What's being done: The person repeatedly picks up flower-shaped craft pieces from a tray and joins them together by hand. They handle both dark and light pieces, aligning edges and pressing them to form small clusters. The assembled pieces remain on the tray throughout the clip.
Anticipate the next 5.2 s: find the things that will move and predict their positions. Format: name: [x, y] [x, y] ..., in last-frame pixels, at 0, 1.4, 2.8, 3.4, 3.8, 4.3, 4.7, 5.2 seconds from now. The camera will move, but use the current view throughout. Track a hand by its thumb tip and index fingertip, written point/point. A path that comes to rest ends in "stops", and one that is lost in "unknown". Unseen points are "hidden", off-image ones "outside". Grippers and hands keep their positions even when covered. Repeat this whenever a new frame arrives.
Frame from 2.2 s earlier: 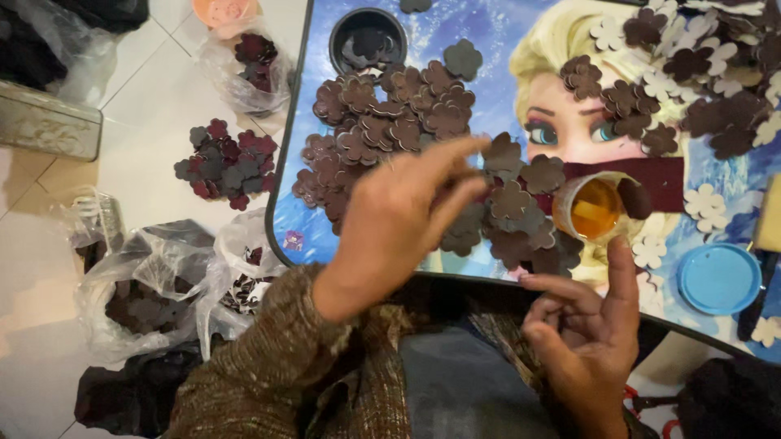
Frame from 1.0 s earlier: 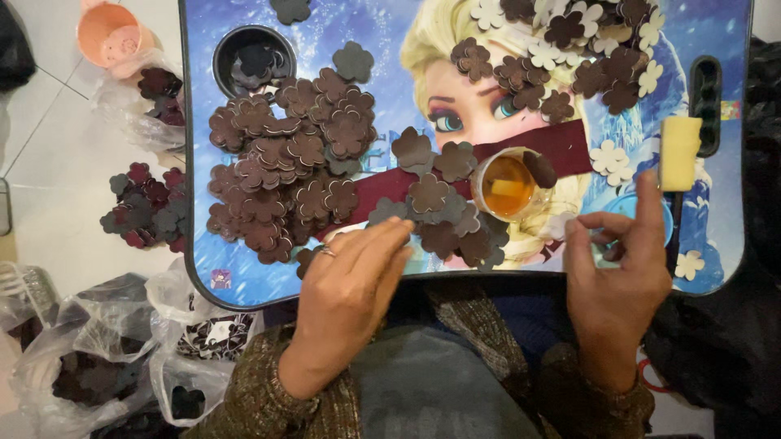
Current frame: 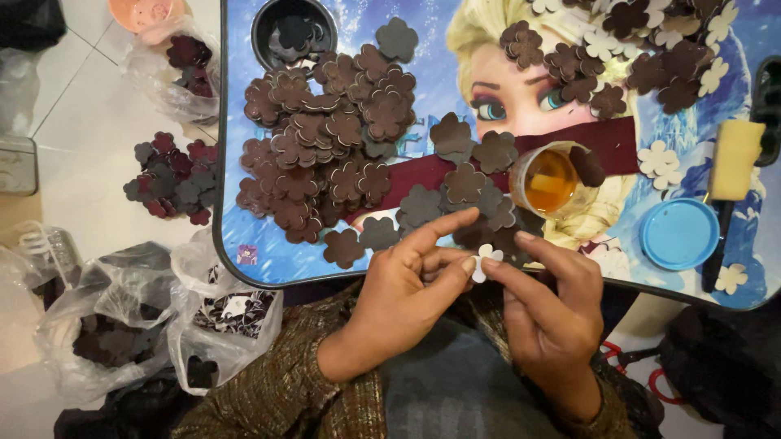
small flower cutout, white on one side and brown on the other: [486, 262] [477, 263] [475, 256] [479, 260] [479, 261] [482, 293] [482, 319] [483, 300]
left hand: [467, 265]/[472, 217] [460, 263]/[464, 217] [458, 255]/[460, 218] [459, 256]/[466, 218] [460, 255]/[468, 217] [465, 277]/[475, 252] [470, 299]/[469, 283] [429, 233]/[425, 209]
right hand: [512, 285]/[493, 263] [525, 243]/[560, 214] [523, 256]/[557, 226] [509, 286]/[496, 266] [505, 290]/[490, 271] [505, 294]/[537, 265] [499, 318]/[535, 260] [500, 309]/[532, 261]

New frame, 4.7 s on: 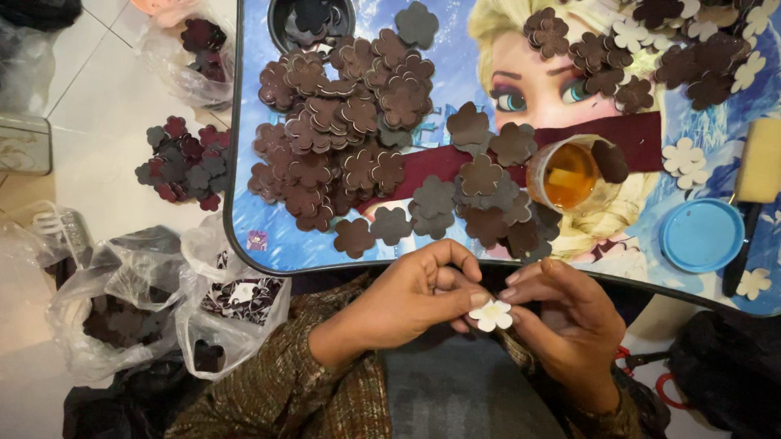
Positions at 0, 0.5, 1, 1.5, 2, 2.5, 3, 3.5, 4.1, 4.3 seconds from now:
small flower cutout, white on one side and brown on the other: [492, 315] [492, 296] [491, 286] [491, 282] [490, 280] [496, 281] [515, 285] [499, 279] [493, 273] [493, 272]
larger dark flower cutout: [434, 195] [434, 195] [434, 195] [434, 195] [453, 226] [469, 253] [483, 278] [492, 275] stops
left hand: [480, 294]/[479, 278] [441, 226]/[438, 201] [430, 220]/[433, 199] [425, 222]/[428, 201] [449, 208]/[437, 189] [437, 210]/[432, 196] [468, 254]/[490, 249] [452, 245]/[484, 233] [454, 245]/[482, 227] [467, 261]/[479, 223]
right hand: [508, 315]/[549, 257] [510, 306]/[545, 258] [512, 299]/[543, 248] [512, 296]/[544, 245] [511, 293]/[543, 243] [519, 296]/[553, 245] [541, 291]/[565, 233] [524, 286]/[545, 229] [515, 281]/[541, 224] [514, 281]/[540, 224]

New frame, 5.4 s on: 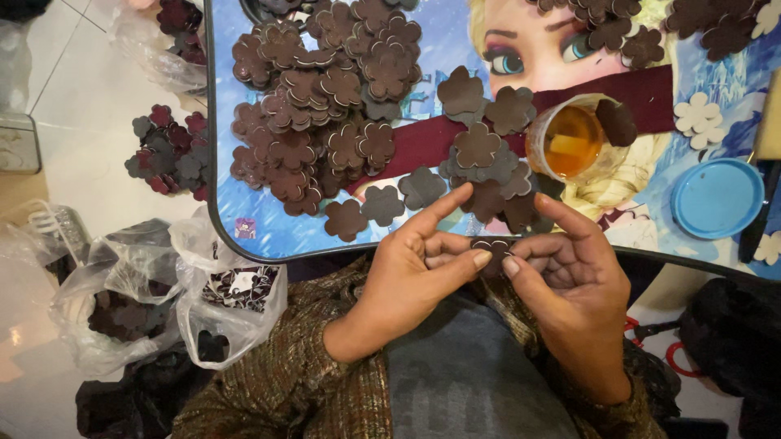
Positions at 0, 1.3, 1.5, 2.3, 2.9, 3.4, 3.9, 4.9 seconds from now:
small flower cutout, white on one side and brown on the other: [492, 254] [489, 260] [492, 266] [383, 56] stops
larger dark flower cutout: [492, 257] [489, 264] [493, 269] [383, 59] stops
small flower cutout, white on one side and brown on the other: [698, 115] [698, 115] [698, 115] [698, 115] [698, 115] [723, 122] [495, 216] [490, 199]
left hand: [478, 262]/[465, 190] [487, 272]/[480, 192] [487, 275]/[495, 200] [404, 72]/outside [459, 201]/[458, 160] [463, 214]/[460, 172] [488, 227]/[496, 197] [476, 206]/[488, 178]
right hand: [510, 265]/[541, 199] [510, 270]/[545, 202] [513, 268]/[550, 199] [568, 243]/[617, 183] [745, 73]/outside [726, 136]/outside [553, 214]/[601, 166] [542, 227]/[583, 186]

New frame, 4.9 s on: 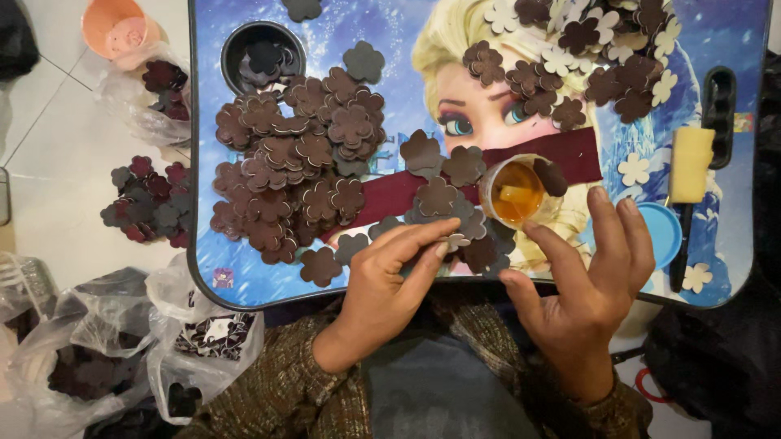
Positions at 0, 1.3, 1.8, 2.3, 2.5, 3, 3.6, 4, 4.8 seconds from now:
small flower cutout, white on one side and brown on the other: [453, 241] [471, 278] [468, 281] [478, 330] [477, 333] [485, 310] [482, 311] [496, 312] [469, 292]
larger dark flower cutout: [387, 230] [387, 230] [387, 230] [387, 230] [387, 230] [391, 229] [427, 267] [452, 290] [464, 293]
left hand: [441, 249]/[449, 223] [450, 283]/[452, 227] [446, 282]/[444, 223] [464, 318]/[465, 295] [464, 320]/[465, 301] [408, 258]/[402, 234] [405, 248]/[427, 235] [441, 272]/[460, 266] [431, 271]/[470, 267]
right hand: [500, 266]/[533, 227] [490, 297]/[469, 279] [510, 320]/[494, 298] [495, 327]/[532, 271] [495, 328]/[530, 271] [506, 314]/[538, 263] [506, 316]/[536, 263] [521, 314]/[548, 264] [494, 295]/[519, 239]

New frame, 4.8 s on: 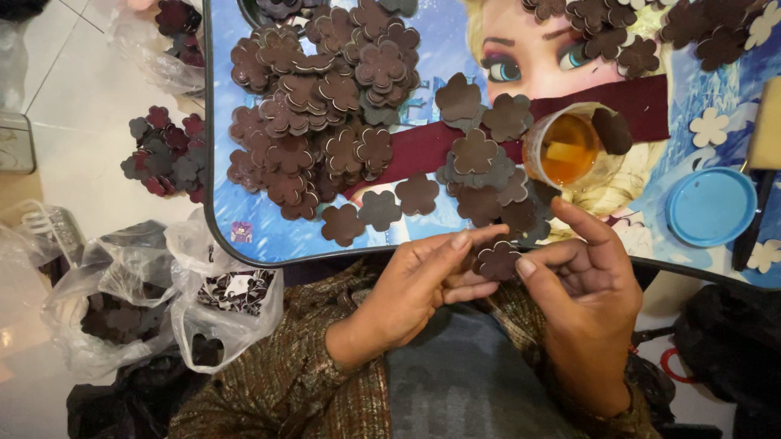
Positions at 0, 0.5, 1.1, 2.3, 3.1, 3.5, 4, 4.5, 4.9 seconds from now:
left hand: [459, 236]/[500, 234] [459, 236]/[496, 226] [485, 260]/[493, 219] [483, 266]/[486, 227] [481, 272]/[478, 218] [481, 270]/[479, 219] [484, 273]/[483, 220] [487, 277]/[493, 229] [483, 269]/[489, 230]
right hand: [526, 264]/[559, 206] [519, 260]/[563, 203] [525, 264]/[573, 205] [504, 271]/[537, 203] [511, 267]/[546, 200] [511, 267]/[546, 200] [508, 269]/[547, 199] [511, 279]/[551, 208] [504, 280]/[547, 204]

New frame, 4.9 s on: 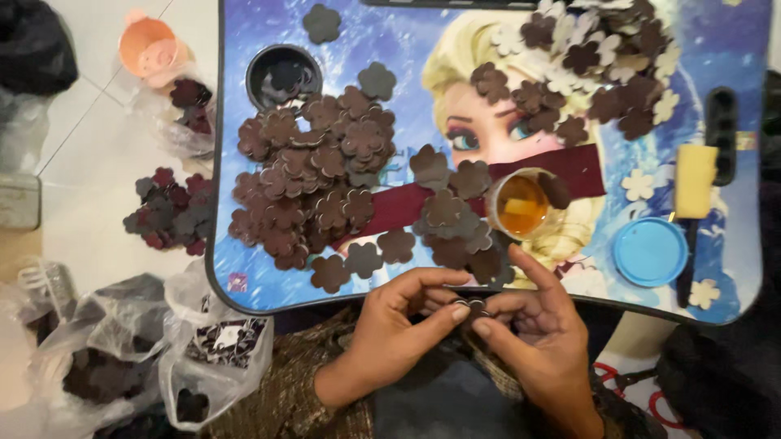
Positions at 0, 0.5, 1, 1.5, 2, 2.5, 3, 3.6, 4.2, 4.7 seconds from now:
small flower cutout, white on one side and brown on the other: [472, 309] [458, 291] hidden hidden hidden hidden hidden hidden hidden hidden
larger dark flower cutout: [472, 311] [457, 294] hidden hidden hidden hidden hidden hidden hidden hidden
small flower cutout, white on one side and brown on the other: [638, 184] [638, 184] [633, 183] [568, 277] [484, 283] [482, 286] [475, 288] [474, 290] [484, 318] [491, 318]
left hand: [461, 315]/[466, 279] [448, 293]/[448, 248] [346, 148]/[309, 101] [503, 313]/[501, 259] [470, 287]/[478, 263] [464, 288]/[475, 261] [458, 287]/[467, 257] [454, 287]/[462, 258] [468, 304]/[480, 292] [442, 299]/[441, 281]
right hand: [484, 326]/[518, 253] [519, 296]/[571, 232] [635, 189]/[680, 121] [579, 286]/[654, 215] [522, 311]/[510, 288] [504, 308]/[491, 286] [510, 306]/[489, 283] [559, 284]/[562, 266] [500, 322]/[539, 263] [513, 325]/[558, 269]

